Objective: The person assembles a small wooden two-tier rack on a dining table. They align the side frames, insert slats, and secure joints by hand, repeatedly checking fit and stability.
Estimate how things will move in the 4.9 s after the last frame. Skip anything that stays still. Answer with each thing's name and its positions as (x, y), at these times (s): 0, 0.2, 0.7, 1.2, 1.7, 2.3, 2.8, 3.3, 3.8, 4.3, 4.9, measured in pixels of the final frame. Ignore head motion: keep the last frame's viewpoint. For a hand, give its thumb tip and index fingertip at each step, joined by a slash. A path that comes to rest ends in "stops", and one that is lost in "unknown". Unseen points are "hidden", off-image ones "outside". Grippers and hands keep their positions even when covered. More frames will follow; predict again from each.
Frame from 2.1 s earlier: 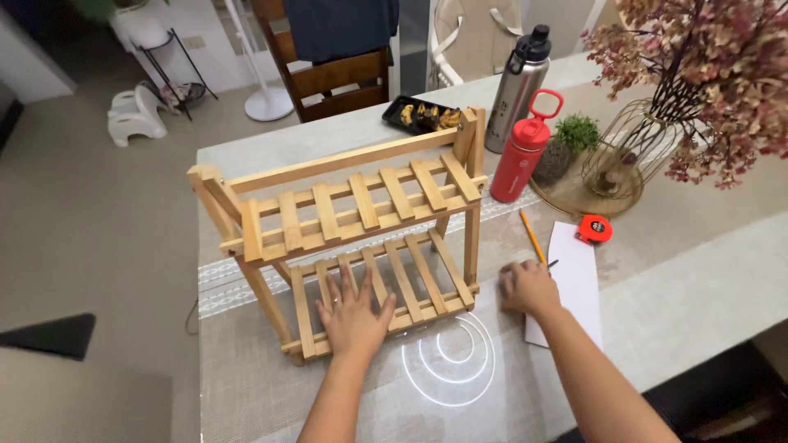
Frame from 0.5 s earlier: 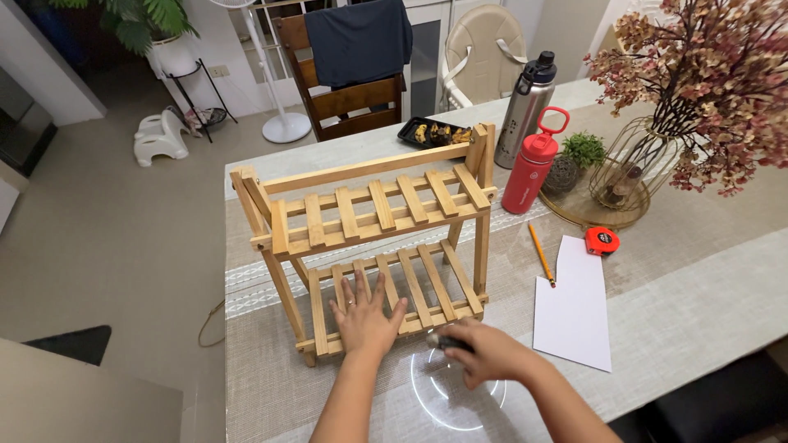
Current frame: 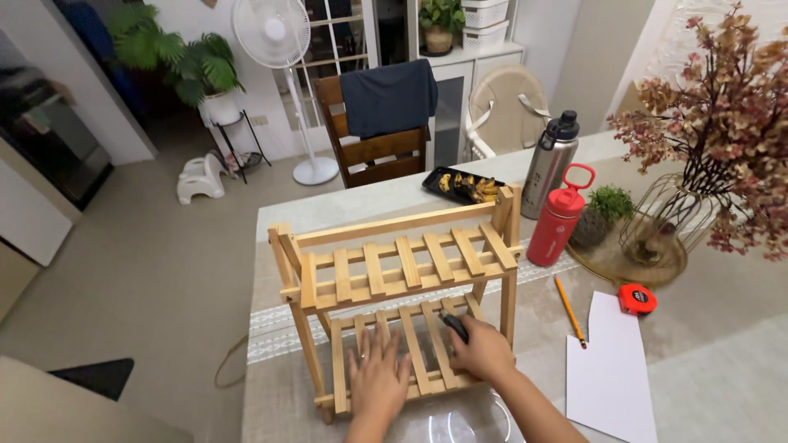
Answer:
wooden two-tier folding rack: (400, 302) (400, 302) (400, 302) (404, 311) (404, 299) (408, 287) (402, 326) (414, 323) (416, 315) (416, 322) (418, 330)
black-handled screwdriver: (457, 327) (461, 330) (533, 324) (544, 353) (541, 350) (544, 353) stops
left hand: (406, 354)/(394, 329) (407, 344)/(386, 314) (365, 349)/(358, 337) (320, 359)/(300, 340) (317, 351)/(313, 336) (319, 329)/(294, 320) (342, 341)/(276, 289) (325, 298)/(291, 273) (314, 268)/(297, 253) (312, 256)/(305, 258) (286, 254)/(299, 251)
right hand: (449, 334)/(456, 325) (451, 335)/(456, 320) (515, 336)/(523, 314) (540, 364)/(547, 346) (542, 323)/(545, 307) (520, 307)/(509, 293) (506, 296)/(503, 260) (524, 265)/(523, 233) (507, 237)/(540, 173) (508, 223)/(520, 181) (512, 225)/(513, 184)

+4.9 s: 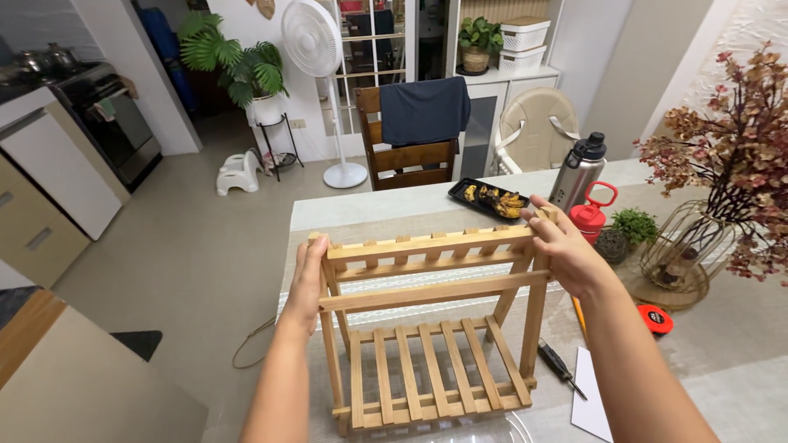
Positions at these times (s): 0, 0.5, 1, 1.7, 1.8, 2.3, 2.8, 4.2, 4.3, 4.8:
left hand: (319, 239)/(329, 240) (325, 243)/(330, 251) (333, 289)/(305, 263) (326, 295)/(310, 276) (327, 296)/(312, 277) (312, 288)/(318, 280) (322, 295)/(322, 275) (421, 316)/(431, 315) (421, 314)/(436, 310) (423, 315)/(438, 313)
right hand: (529, 233)/(533, 197) (521, 234)/(532, 202) (531, 273)/(543, 226) (533, 269)/(530, 255) (534, 269)/(530, 259) (536, 287)/(546, 242) (543, 272)/(546, 241) (449, 366)/(469, 323) (431, 371)/(440, 336) (419, 347)/(426, 325)

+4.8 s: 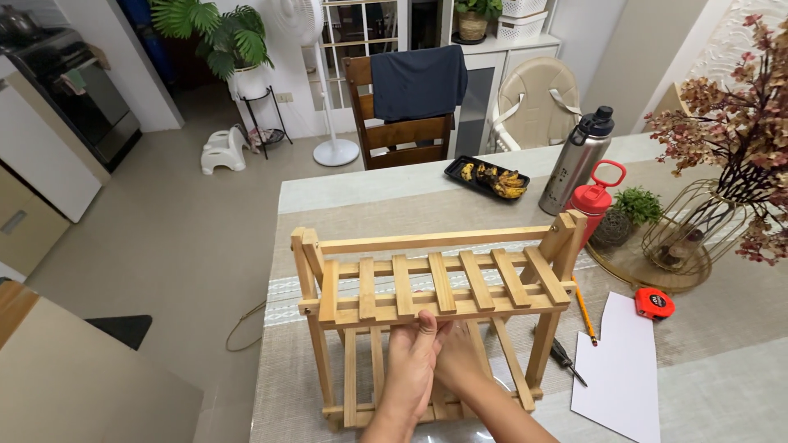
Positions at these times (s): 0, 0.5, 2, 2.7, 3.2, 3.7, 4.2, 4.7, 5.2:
wooden two-tier folding rack: (431, 314) (435, 309) (450, 305) (439, 285) (423, 301) (423, 317) (430, 348) (430, 358) (431, 365)
left hand: (426, 315)/(441, 311) (429, 304)/(448, 303) (344, 377)/(342, 366) (340, 358)/(347, 360) (353, 342)/(333, 314) (340, 335)/(328, 327) (351, 361)/(349, 372) (353, 375)/(354, 387) (346, 377)/(345, 394)
right hand: (419, 342)/(425, 318) (421, 339)/(435, 305) (533, 363)/(537, 341) (538, 332)/(530, 323) (538, 355)/(533, 331) (547, 337)/(536, 338) (545, 341)/(542, 351) (542, 323)/(541, 352) (576, 341)/(540, 357)

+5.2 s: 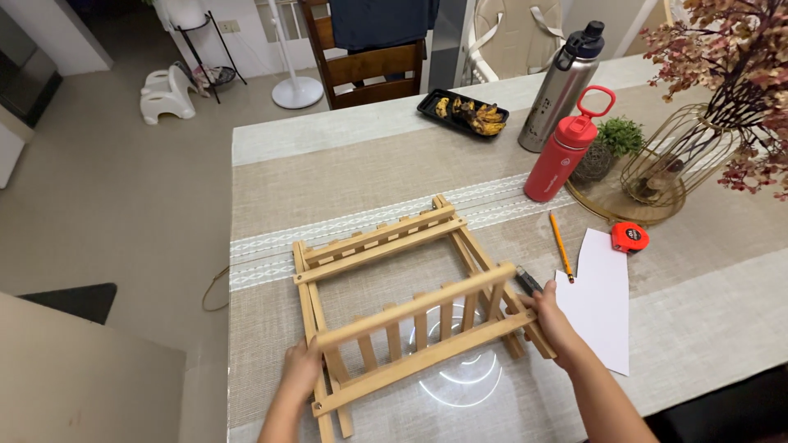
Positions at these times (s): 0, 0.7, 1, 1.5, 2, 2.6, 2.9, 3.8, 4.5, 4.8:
wooden two-tier folding rack: (404, 314) (398, 309) (396, 300) (397, 284) (400, 288) (408, 300) (408, 303) (425, 240) (380, 292) (373, 299)
left hand: (317, 333)/(319, 347) (328, 339)/(307, 331) (320, 266)/(301, 252) (317, 230)/(311, 234) (310, 283)/(290, 283) (320, 328)/(311, 317) (311, 336)/(304, 327) (382, 296)/(382, 244) (347, 326)/(349, 304) (318, 337)/(325, 312)
right hand: (548, 281)/(513, 298) (507, 320)/(509, 307) (506, 313)/(507, 301) (511, 303)/(508, 299) (508, 307)/(512, 298) (503, 302)/(502, 300) (506, 297)/(499, 280) (473, 345)/(467, 271) (355, 384)/(362, 329) (334, 379)/(326, 339)

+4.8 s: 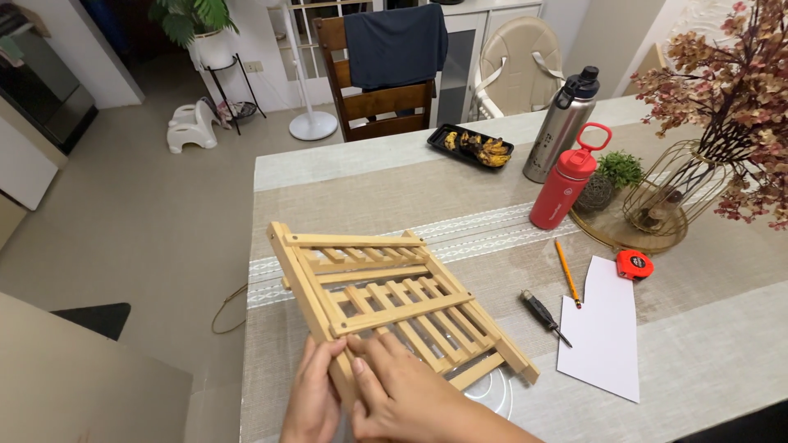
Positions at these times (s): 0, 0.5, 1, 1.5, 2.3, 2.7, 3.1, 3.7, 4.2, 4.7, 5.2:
wooden two-tier folding rack: (388, 308) (377, 337) (390, 334) (402, 330) (399, 336) (403, 335) (400, 331) (398, 331) (394, 320) (396, 316) (402, 314)
left hand: (336, 343)/(342, 321) (302, 389)/(309, 373) (332, 386)/(323, 364) (339, 373)/(323, 351) (350, 429)/(331, 411) (351, 422)/(327, 413) (354, 422)/(325, 409) (344, 331)/(323, 308) (365, 284)/(350, 254) (366, 286)/(350, 257) (375, 282)/(357, 245)
right hand: (353, 379)/(345, 342) (475, 328)/(471, 298) (476, 333)/(490, 314) (485, 335)/(501, 318) (505, 364)/(515, 341) (499, 356)/(513, 350) (498, 356)/(519, 342) (503, 362)/(511, 334) (501, 353)/(508, 326) (501, 363)/(513, 332) (509, 331)/(506, 327)

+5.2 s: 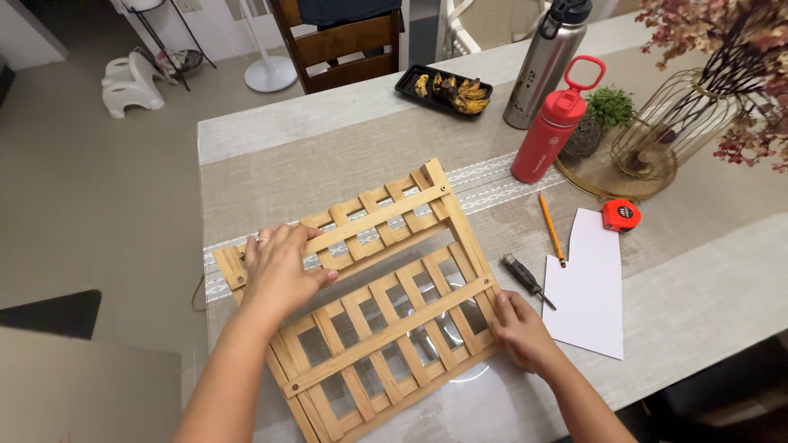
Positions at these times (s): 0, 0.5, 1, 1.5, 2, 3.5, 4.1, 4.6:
wooden two-tier folding rack: (376, 302) (380, 301) (382, 297) (367, 277) (366, 276) (394, 284) (413, 284) (418, 290)
left hand: (340, 275)/(317, 231) (310, 291)/(277, 251) (272, 378)/(305, 356) (239, 377)/(279, 346) (249, 382)/(286, 366) (275, 360)/(264, 335) (276, 385)/(268, 368) (348, 390)/(327, 369)
right hand: (494, 308)/(490, 301) (512, 304)/(498, 305) (523, 294)/(510, 287) (496, 295)/(497, 258) (485, 320)/(483, 309) (499, 310)/(468, 299) (500, 315)/(469, 310) (500, 321)/(482, 303)

